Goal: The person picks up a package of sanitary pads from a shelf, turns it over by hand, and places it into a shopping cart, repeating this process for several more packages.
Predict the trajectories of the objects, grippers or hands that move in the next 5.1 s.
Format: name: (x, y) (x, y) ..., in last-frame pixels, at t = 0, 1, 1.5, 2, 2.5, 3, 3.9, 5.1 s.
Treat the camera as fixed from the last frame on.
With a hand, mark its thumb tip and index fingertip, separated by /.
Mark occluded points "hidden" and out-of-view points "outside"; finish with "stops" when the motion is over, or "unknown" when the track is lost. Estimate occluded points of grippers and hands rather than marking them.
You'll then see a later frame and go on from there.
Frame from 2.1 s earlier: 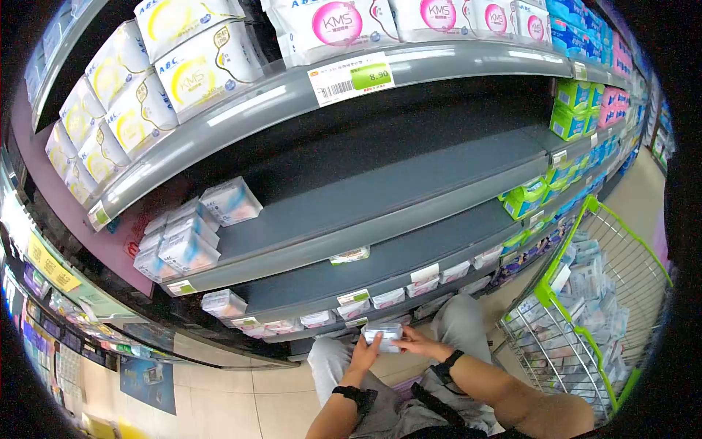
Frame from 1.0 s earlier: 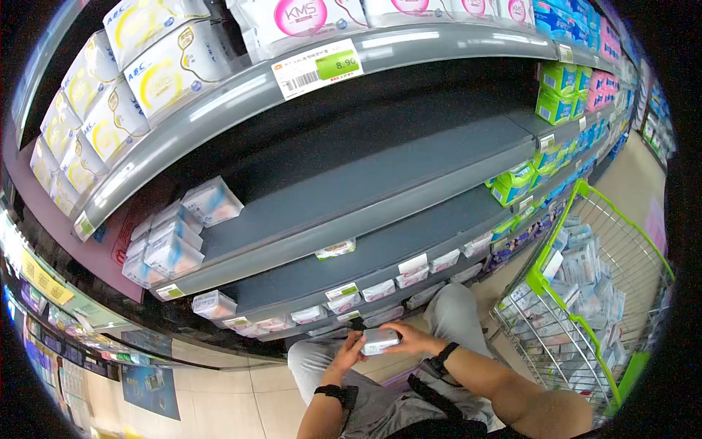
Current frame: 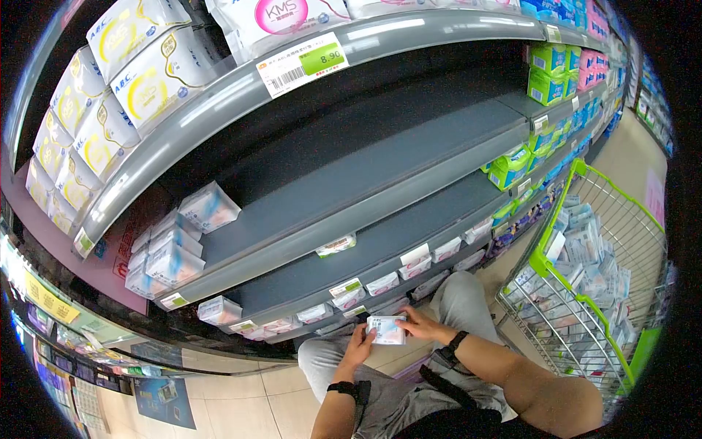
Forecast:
white and blue sanitary pad pack: (386, 329) (385, 329) (384, 331) (379, 326) (388, 334) (386, 335) (456, 268) (572, 240)
left hand: (375, 331)/(369, 325) (379, 330)/(374, 335) (374, 327)/(367, 324) (356, 324)/(367, 323) (372, 333)/(372, 331) (367, 332)/(366, 336) (380, 343)/(379, 340) (379, 338)/(380, 340)
right hand: (397, 321)/(396, 318) (395, 327)/(397, 327) (397, 325)/(393, 311) (399, 321)/(394, 313) (400, 320)/(394, 318) (398, 332)/(388, 321) (479, 272)/(453, 270) (436, 241)/(437, 247)

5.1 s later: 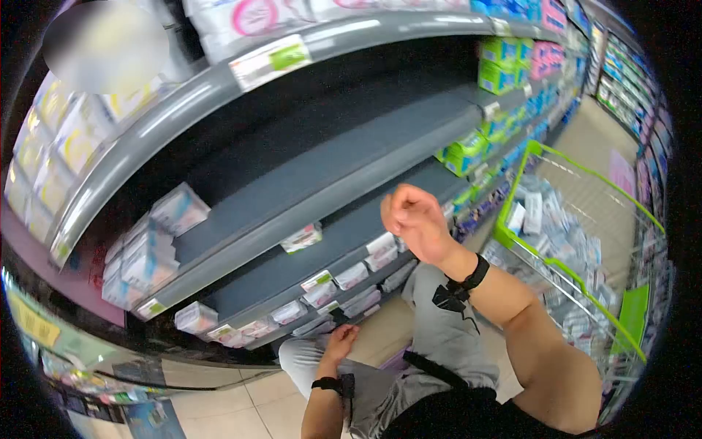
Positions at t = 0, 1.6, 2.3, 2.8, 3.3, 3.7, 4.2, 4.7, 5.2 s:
white and blue sanitary pad pack: (181, 209) (322, 345) (372, 317) (351, 317) (353, 314) (351, 313) (358, 323) (353, 334) (347, 326)
left hand: (357, 329)/(358, 330) (353, 331)/(356, 323) (371, 331)/(355, 311) (341, 320)/(340, 317) (337, 319)/(337, 313) (334, 317)/(333, 313) (340, 320)/(338, 317) (333, 317)/(342, 317) (327, 316)/(333, 316)
right hand: (398, 212)/(400, 218) (326, 339)/(315, 332) (377, 300)/(370, 301) (368, 303)/(364, 303) (370, 299)/(366, 300) (371, 299)/(365, 299) (370, 302)/(364, 304) (364, 312)/(357, 312) (364, 311)/(359, 306)

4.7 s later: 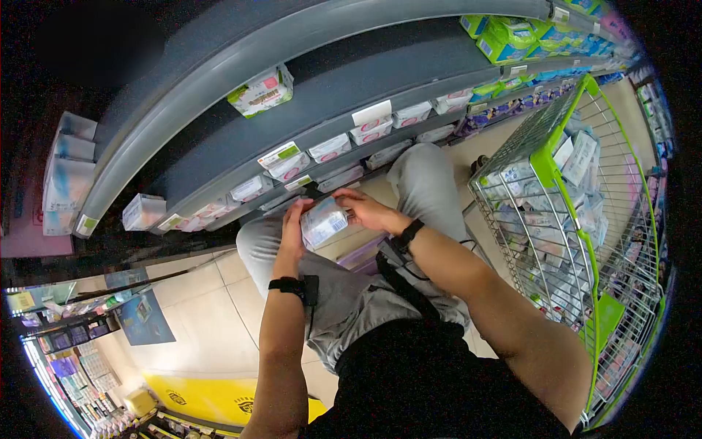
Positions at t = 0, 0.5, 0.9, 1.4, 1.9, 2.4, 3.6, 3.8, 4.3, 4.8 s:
white and blue sanitary pad pack: (324, 222) (317, 211) (319, 210) (316, 213) (313, 216) (320, 206) (326, 206) (328, 208) (327, 210) (335, 218)
left hand: (299, 202)/(310, 202) (291, 200)/(301, 199) (288, 203)/(295, 202) (287, 203)/(292, 203) (282, 203)/(293, 203) (287, 201)/(297, 202) (302, 212)/(313, 209) (306, 212)/(316, 211) (308, 212)/(313, 207) (322, 225)/(321, 210)
right hand: (339, 200)/(330, 198) (338, 199)/(333, 190) (338, 200)/(335, 198) (339, 202)/(334, 201) (336, 216)/(333, 198) (339, 199)/(335, 195) (345, 205)/(337, 204) (345, 201)/(338, 206) (340, 214)/(341, 207) (348, 229)/(341, 202)

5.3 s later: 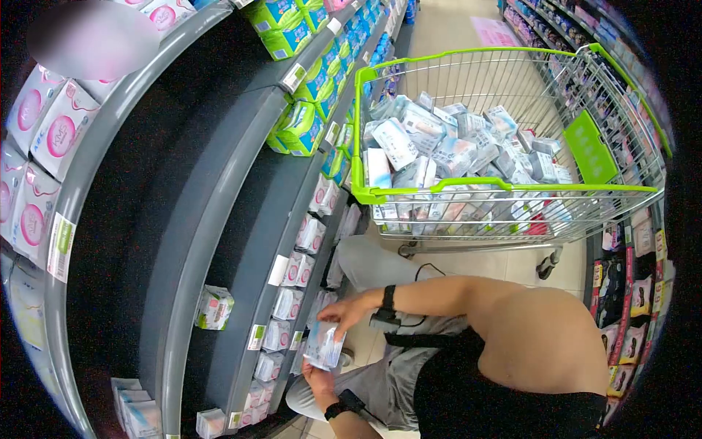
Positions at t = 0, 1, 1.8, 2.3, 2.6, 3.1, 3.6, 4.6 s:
white and blue sanitary pad pack: (142, 419) (142, 419) (142, 422) (205, 410) (340, 341) (338, 330) (318, 337) (312, 335)
left hand: (322, 355)/(316, 347) (343, 352)/(338, 344) (332, 356)/(328, 348) (334, 354)/(328, 346) (344, 365)/(317, 340) (322, 344)/(307, 332) (304, 348)/(307, 342) (297, 348)/(304, 345)
right hand: (336, 340)/(319, 326) (313, 415)/(274, 408) (148, 424)/(130, 415) (202, 401)/(184, 392) (345, 338)/(326, 328) (347, 324)/(339, 319) (324, 329)/(325, 330) (317, 322)/(321, 324)

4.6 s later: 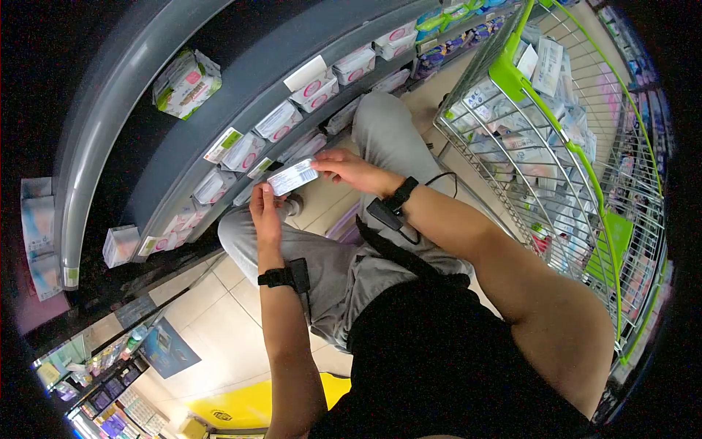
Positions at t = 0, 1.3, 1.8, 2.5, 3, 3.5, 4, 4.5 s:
white and blue sanitary pad pack: (292, 177) (299, 178) (302, 164) (574, 92) stops
white and blue sanitary pad pack: (46, 277) (46, 277) (46, 277) (46, 277) (46, 277) (44, 269) (44, 266) (268, 218)
left hand: (265, 184)/(274, 184) (275, 189)/(267, 175) (258, 196)/(282, 179) (318, 199)/(317, 189) (209, 229)/(212, 231) unknown
right hand: (313, 165)/(314, 169) (319, 160)/(314, 167) (349, 179)/(317, 152) (342, 149)/(336, 108) (291, 189)/(290, 188) (284, 215)/(285, 215) (289, 206)/(288, 209) (287, 207)/(273, 223)

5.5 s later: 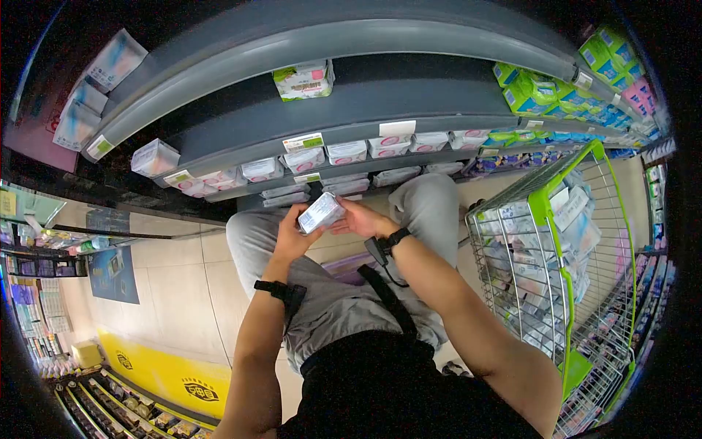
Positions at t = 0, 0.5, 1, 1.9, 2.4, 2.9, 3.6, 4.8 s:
white and blue sanitary pad pack: (320, 213) (341, 235) (315, 208) (318, 212) (315, 209) (315, 210) (325, 213) (601, 256)
left hand: (325, 231)/(312, 210) (343, 256)/(333, 213) (321, 222)/(299, 214) (320, 223)/(303, 211) (318, 221)/(301, 205) (308, 211)/(290, 201) (319, 225)/(312, 212) (338, 232)/(340, 214)
right hand: (339, 198)/(326, 207) (335, 206)/(325, 226) (341, 199)/(333, 200) (340, 203)/(331, 196) (338, 206)/(328, 196) (337, 205)/(332, 209) (339, 202)/(328, 198) (587, 230)/(594, 227)

